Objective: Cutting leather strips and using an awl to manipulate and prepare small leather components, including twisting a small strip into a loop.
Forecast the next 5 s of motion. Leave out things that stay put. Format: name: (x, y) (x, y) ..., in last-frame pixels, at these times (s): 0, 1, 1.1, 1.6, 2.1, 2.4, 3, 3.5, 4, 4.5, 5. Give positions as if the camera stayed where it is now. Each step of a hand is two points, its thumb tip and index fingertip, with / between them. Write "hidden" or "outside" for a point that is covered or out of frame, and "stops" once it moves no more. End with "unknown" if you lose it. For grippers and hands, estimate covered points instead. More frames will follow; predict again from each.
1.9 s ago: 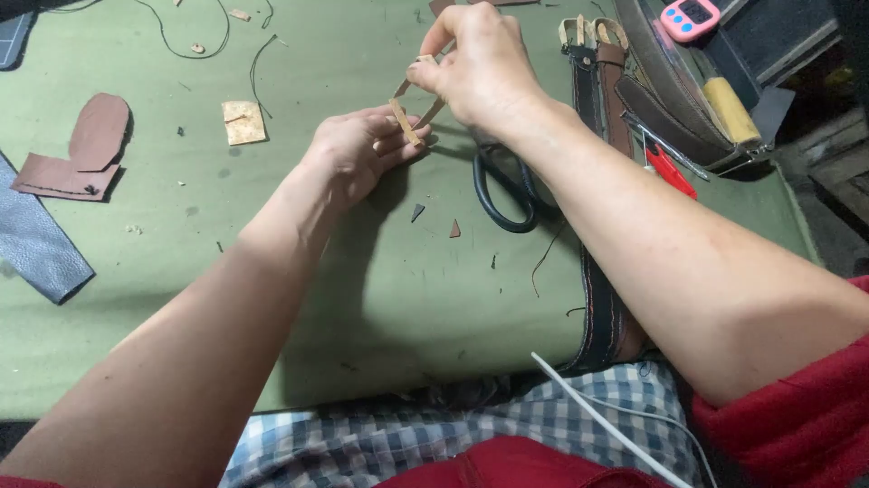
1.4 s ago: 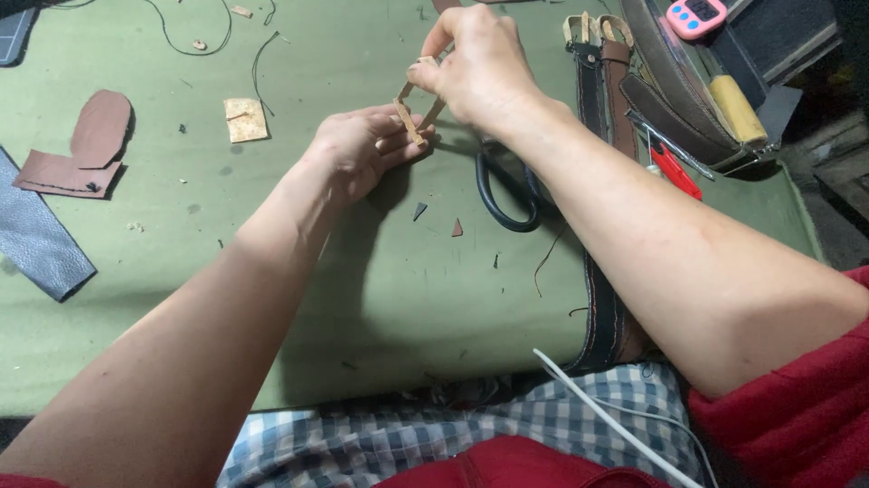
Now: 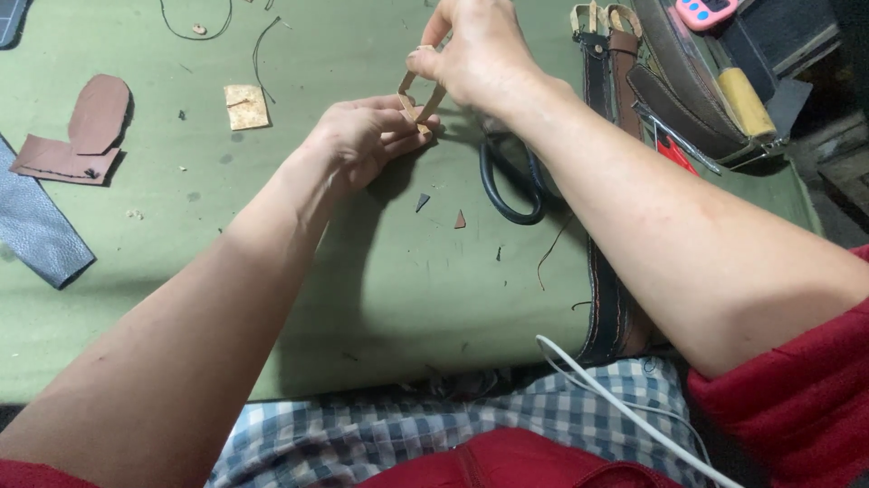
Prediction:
left hand: (416, 128)/(421, 115) (412, 127)/(420, 111) (410, 127)/(420, 112) (410, 127)/(415, 114) (409, 132)/(419, 110) (405, 126)/(415, 109) (407, 130)/(409, 116) (410, 132)/(410, 116) (408, 126)/(419, 107) (401, 128)/(403, 93) (410, 131)/(401, 98)
right hand: (410, 60)/(426, 58) (404, 55)/(425, 60) (404, 57)/(426, 58) (407, 57)/(425, 58) (411, 52)/(424, 53) (412, 53)/(425, 55) (411, 57)/(423, 56) (410, 55)/(422, 58) (413, 52)/(424, 56) (419, 51)/(429, 56) (435, 68)/(440, 54)

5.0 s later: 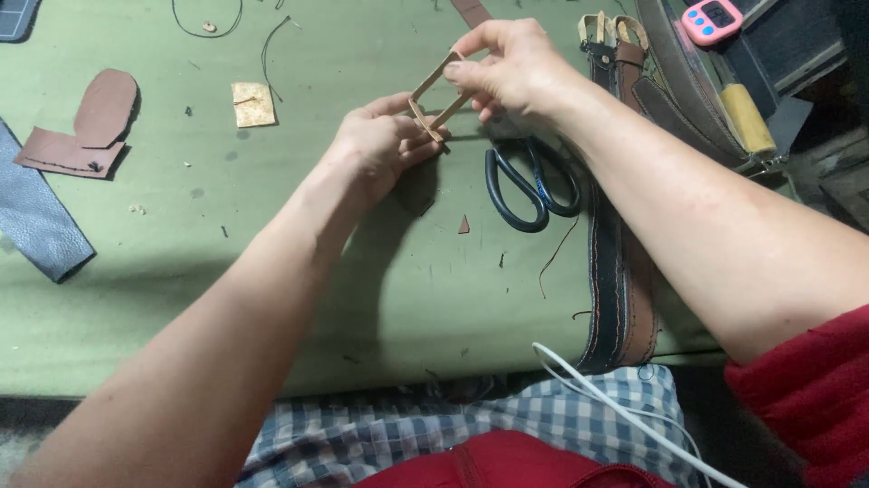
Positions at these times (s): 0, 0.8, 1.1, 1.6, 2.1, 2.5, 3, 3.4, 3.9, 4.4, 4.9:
U-shaped tan leather strip: (445, 79) (479, 80) (482, 74) (469, 67) (467, 65) (465, 63) (463, 69) (460, 71) (461, 73) (464, 76) (481, 49)
short flat tan leather strip: (426, 123) (445, 133) (446, 129) (438, 122) (435, 120) (433, 121) (431, 123) (428, 123) (430, 124) (430, 124) (419, 119)
left hand: (418, 134)/(411, 100) (443, 149)/(423, 111) (445, 146)/(423, 109) (447, 144)/(412, 103) (443, 138)/(410, 101) (446, 135)/(410, 99) (442, 136)/(408, 102) (441, 134)/(407, 103) (439, 140)/(420, 105) (450, 126)/(435, 106) (417, 154)/(402, 112)
right hand: (447, 73)/(451, 59) (466, 82)/(457, 52) (464, 84)/(454, 33) (447, 87)/(455, 14) (446, 81)/(452, 19) (442, 85)/(446, 24) (444, 85)/(431, 44) (443, 86)/(429, 45) (443, 87)/(429, 46) (442, 90)/(433, 49) (466, 58)/(476, 63)

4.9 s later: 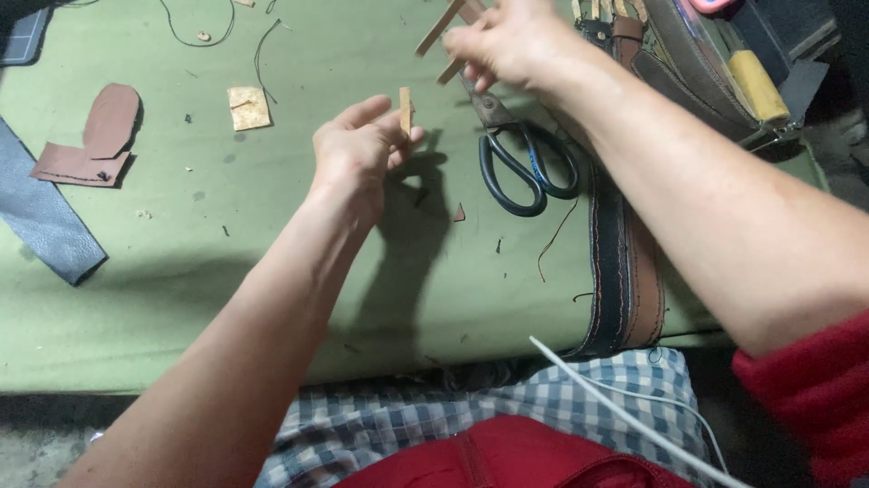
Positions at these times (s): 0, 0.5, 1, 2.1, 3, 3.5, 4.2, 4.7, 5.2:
U-shaped tan leather strip: (449, 33) (484, 67) stops
short flat tan leather strip: (406, 110) (380, 84) (382, 64) (389, 46) (409, 74) (407, 98) (423, 109) (423, 109) (419, 89)
black-handled scissors: (511, 138) (497, 130) (498, 144) (465, 155) (453, 164) (442, 170) (446, 175) (456, 191) (442, 201)
left hand: (405, 144)/(390, 104) (375, 113)/(379, 103) (372, 96)/(370, 79) (373, 77)/(370, 79) (375, 96)/(372, 100) (375, 113)/(379, 120) (335, 105)/(339, 106) (374, 67)/(370, 58) (418, 94)/(411, 109)
right hand: (448, 45)/(459, 49) (501, 154)/(522, 137) (523, 190)/(521, 192) (452, 156)/(472, 219) (435, 162)/(469, 228) (416, 172)/(468, 235) (415, 180)/(497, 231) (464, 219)/(497, 196) (470, 201)/(480, 188)

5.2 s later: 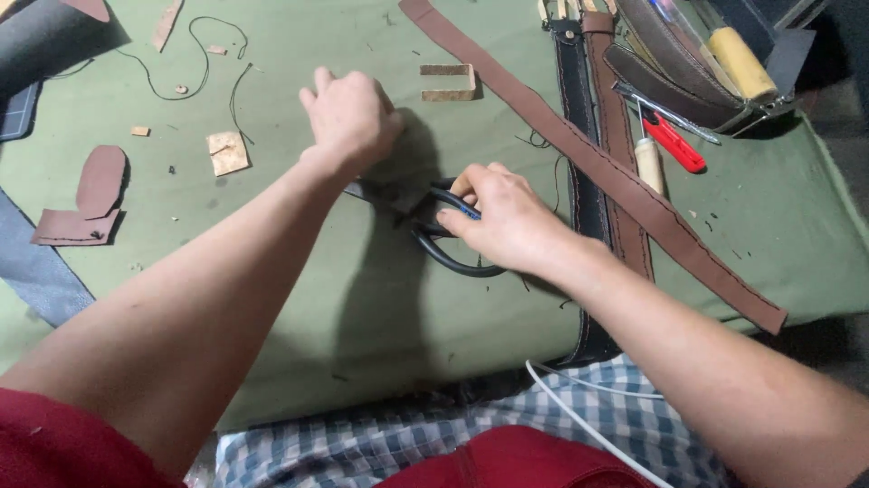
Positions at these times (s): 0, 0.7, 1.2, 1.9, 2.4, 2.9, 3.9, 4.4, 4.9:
U-shaped tan leather strip: (451, 83) (450, 83) (469, 55) (428, 74) (412, 79) stops
short flat tan leather strip: (382, 111) (377, 86) (410, 97) (411, 114) stops
left hand: (388, 113)/(383, 128) (373, 85)/(379, 89) (389, 97)/(394, 98) (378, 116)/(378, 101) (369, 116)/(367, 101) (366, 115)/(368, 103) stops
right hand: (442, 215)/(453, 201) (454, 63)/(478, 87) (483, 81)/(480, 88) (442, 65)/(447, 52) (422, 67)/(419, 57) (419, 70)/(417, 61) (423, 87)/(417, 64) (425, 96)/(414, 52) (446, 92)/(411, 52)

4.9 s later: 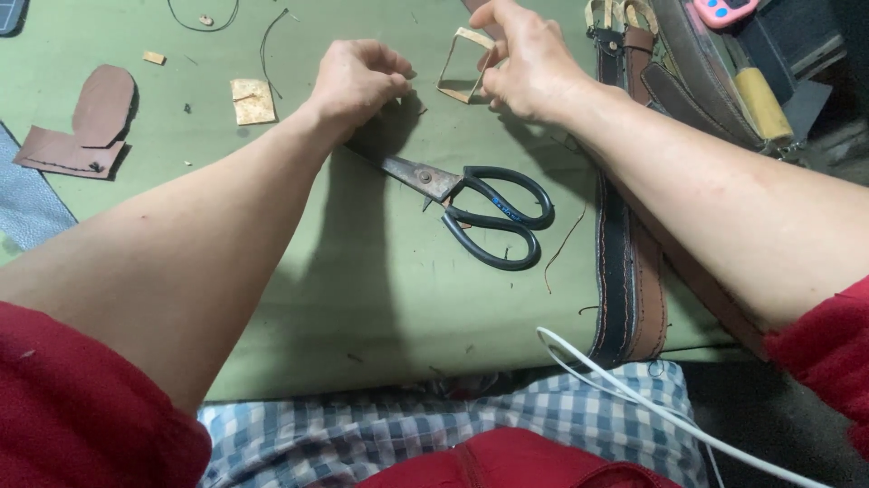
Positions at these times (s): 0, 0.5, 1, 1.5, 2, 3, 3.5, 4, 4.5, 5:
U-shaped tan leather strip: (467, 58) (468, 59) (467, 60) (467, 58) (467, 59) (524, 45) (532, 78) stops
left hand: (403, 86)/(409, 78) (402, 87)/(408, 76) (402, 88)/(410, 77) (400, 87)/(410, 76) (400, 88)/(410, 77) (415, 90)/(418, 76) (450, 89)/(452, 83) (354, 20)/outside (241, 32)/(225, 38) (301, 58)/outside
right hand: (499, 77)/(471, 28) (497, 74)/(472, 29) (495, 68)/(473, 28) (497, 70)/(474, 29) (490, 72)/(470, 41) (546, 43)/(543, 47) (536, 105)/(572, 85) (532, 114)/(572, 82) (542, 113)/(568, 83) (537, 115)/(564, 84)

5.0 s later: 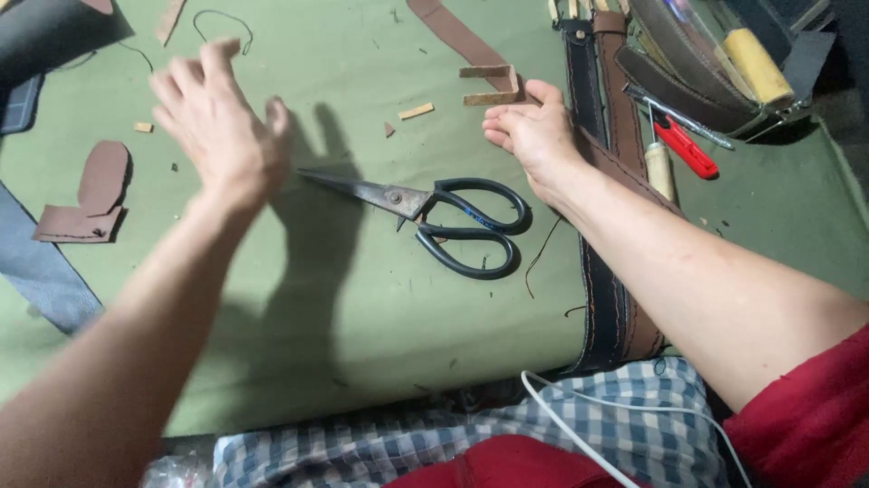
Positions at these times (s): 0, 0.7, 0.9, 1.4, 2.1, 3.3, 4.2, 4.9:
awl with pale wooden handle: (659, 163) (659, 163) (659, 163) (659, 163) hidden (656, 161) (480, 120) (464, 104)
left hand: (267, 105)/(234, 52) (356, 152)/(335, 116) (395, 170)/(361, 129) (439, 184)/(409, 156) (440, 198)/(424, 166) (429, 187)/(418, 173) (403, 133)/(398, 120) (413, 124)/(415, 122)
right hand: (504, 121)/(529, 85) (512, 132)/(536, 107) (504, 138)/(510, 114) (506, 148)/(508, 125) (593, 126)/(581, 121) (638, 158)/(667, 173) (469, 135)/(474, 124) (460, 111)/(469, 105)

